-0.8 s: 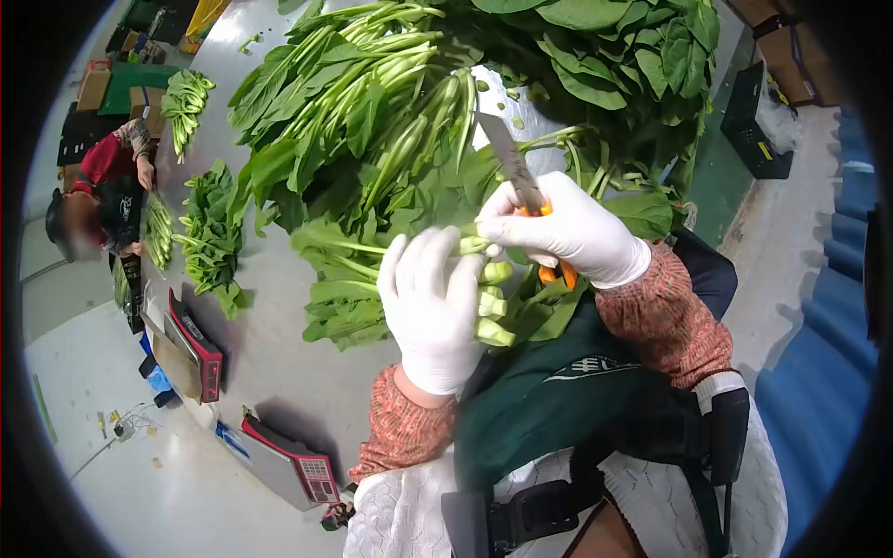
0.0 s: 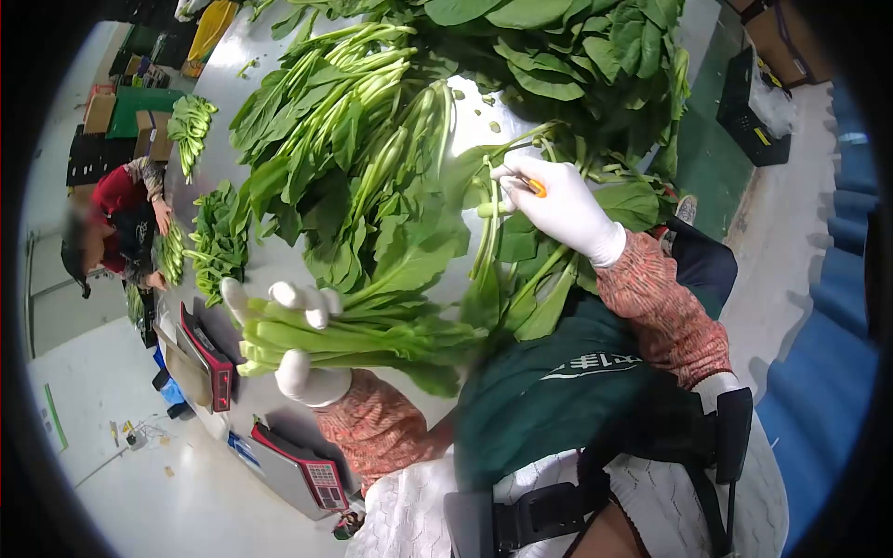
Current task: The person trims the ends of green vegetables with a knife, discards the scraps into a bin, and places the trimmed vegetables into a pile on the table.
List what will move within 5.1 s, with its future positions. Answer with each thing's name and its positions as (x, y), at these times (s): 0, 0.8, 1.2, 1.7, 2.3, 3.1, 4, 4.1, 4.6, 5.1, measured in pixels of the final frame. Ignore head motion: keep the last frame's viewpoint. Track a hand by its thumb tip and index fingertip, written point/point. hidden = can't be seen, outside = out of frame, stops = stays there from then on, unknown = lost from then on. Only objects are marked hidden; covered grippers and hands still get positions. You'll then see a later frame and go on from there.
orange-handled knife: (523, 181) (418, 157) (401, 157) (488, 260) (567, 204) (506, 208) (516, 222) (516, 222) (520, 217) (499, 242)
bunch of leafy greens with aligned stems: (356, 332) (306, 318) (321, 305) (461, 322) (330, 345) (295, 364) (240, 333) (227, 309) (220, 269) (220, 269)
single leafy green stalk: hidden (352, 218) (318, 233) (424, 253) hidden hidden hidden hidden hidden hidden
left hand: (297, 365)/(240, 285) (282, 367)/(252, 322) (404, 278)/(391, 251) (486, 318)/(484, 284) (214, 383)/(189, 344) (237, 395)/(219, 353) (182, 340)/(184, 328) (165, 321)/(174, 311) (221, 316)/(226, 318) (255, 289)/(246, 280)
right hand: (506, 188)/(499, 179) (392, 184)/(405, 177) (369, 206)/(387, 218) (514, 243)/(489, 218) (550, 210)/(546, 204) (497, 221)/(499, 224) (505, 233)/(508, 232) (509, 234)/(510, 233) (509, 223)/(506, 218) (501, 245)/(482, 222)

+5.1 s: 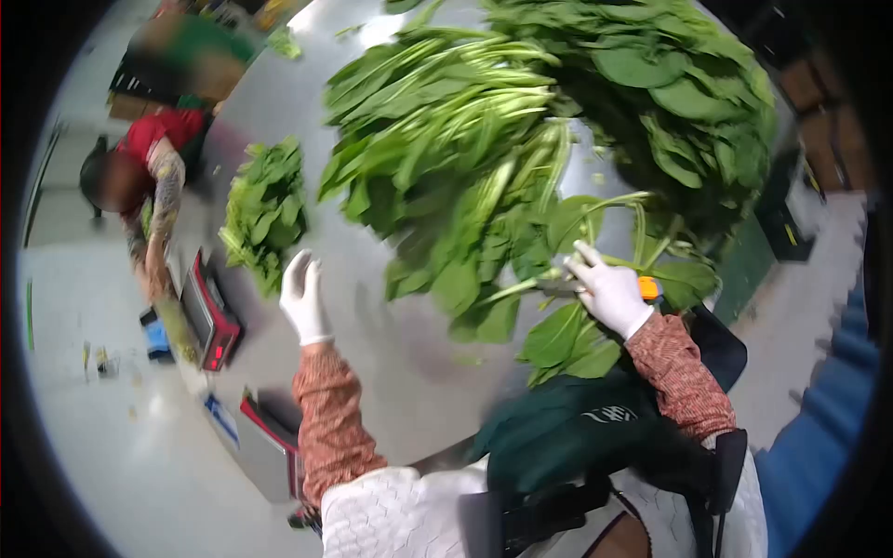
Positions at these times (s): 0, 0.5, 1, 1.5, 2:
orange-handled knife: (583, 287) (687, 303) (710, 307) (708, 298) (648, 296)
loose leaf and stem scraps: (579, 307) (632, 322) (653, 295) hidden hidden
large handful of leafy greens: (426, 139) (426, 139) (457, 96) (492, 191) (503, 273)
left hand: (314, 264)/(304, 251) (455, 165)/(447, 95) (405, 126)/(410, 103) (362, 244)/(375, 166) (386, 241)/(375, 213)
right hand: (583, 290)/(573, 264) (694, 305)/(690, 302) (716, 315)/(713, 303) (711, 306)/(707, 286) (643, 301)/(639, 283)

